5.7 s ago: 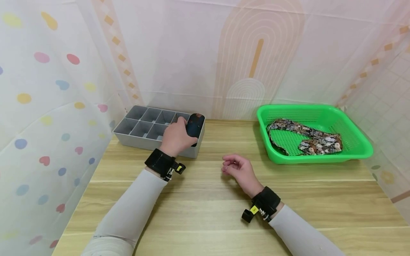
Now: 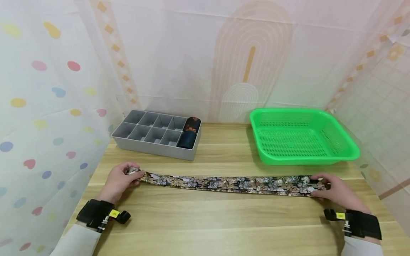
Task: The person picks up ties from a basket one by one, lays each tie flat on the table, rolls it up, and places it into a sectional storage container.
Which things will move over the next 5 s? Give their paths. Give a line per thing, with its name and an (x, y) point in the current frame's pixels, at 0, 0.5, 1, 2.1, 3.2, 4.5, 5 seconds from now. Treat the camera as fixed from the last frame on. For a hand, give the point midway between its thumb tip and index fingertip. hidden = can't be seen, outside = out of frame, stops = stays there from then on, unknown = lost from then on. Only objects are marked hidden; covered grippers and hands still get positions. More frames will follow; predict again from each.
multicolored patterned tie: (234, 184) (237, 184) (239, 186) (234, 187) (243, 187) (248, 185) (248, 186)
left hand: (135, 170) (136, 170) (140, 174) (141, 176) (142, 171) (159, 183) (160, 184)
right hand: (299, 184) (305, 178) (321, 178) (284, 162) (160, 181) (170, 178) (172, 180)

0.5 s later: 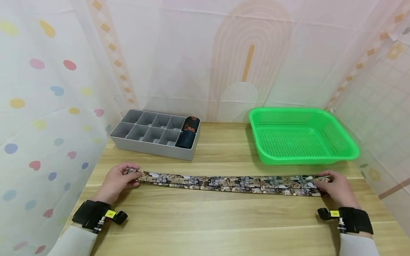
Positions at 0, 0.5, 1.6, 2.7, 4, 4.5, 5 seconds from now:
multicolored patterned tie: (236, 184) (238, 186) (234, 187) (243, 187) (247, 185) stops
left hand: (134, 170) (138, 175) (140, 176) (140, 171) (157, 184) stops
right hand: (304, 177) (321, 178) (284, 161) (159, 181) (169, 179) (171, 180) (172, 179)

